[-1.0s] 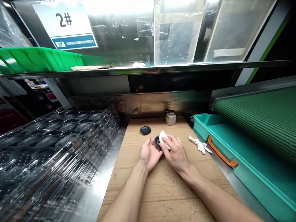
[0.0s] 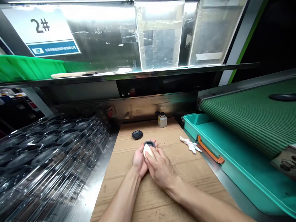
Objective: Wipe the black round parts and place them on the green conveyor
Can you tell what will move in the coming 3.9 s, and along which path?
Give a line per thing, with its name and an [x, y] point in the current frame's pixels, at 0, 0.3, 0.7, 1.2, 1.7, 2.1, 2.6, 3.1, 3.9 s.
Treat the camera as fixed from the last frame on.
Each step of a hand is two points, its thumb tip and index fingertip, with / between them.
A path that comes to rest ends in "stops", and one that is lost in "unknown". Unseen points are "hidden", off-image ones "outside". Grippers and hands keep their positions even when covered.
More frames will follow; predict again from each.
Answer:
white round wiping pad: [148, 152] [156, 143] [154, 150] [154, 148] [153, 140] [154, 141] [154, 145] [154, 147] [156, 156]
right hand: [150, 151]/[148, 145] [154, 147]/[154, 136] [153, 148]/[150, 144] [157, 146]/[156, 145] [154, 141]/[155, 142] [156, 142]/[157, 142] [155, 143]/[157, 142] [156, 145]/[157, 144] [156, 148]/[157, 148]

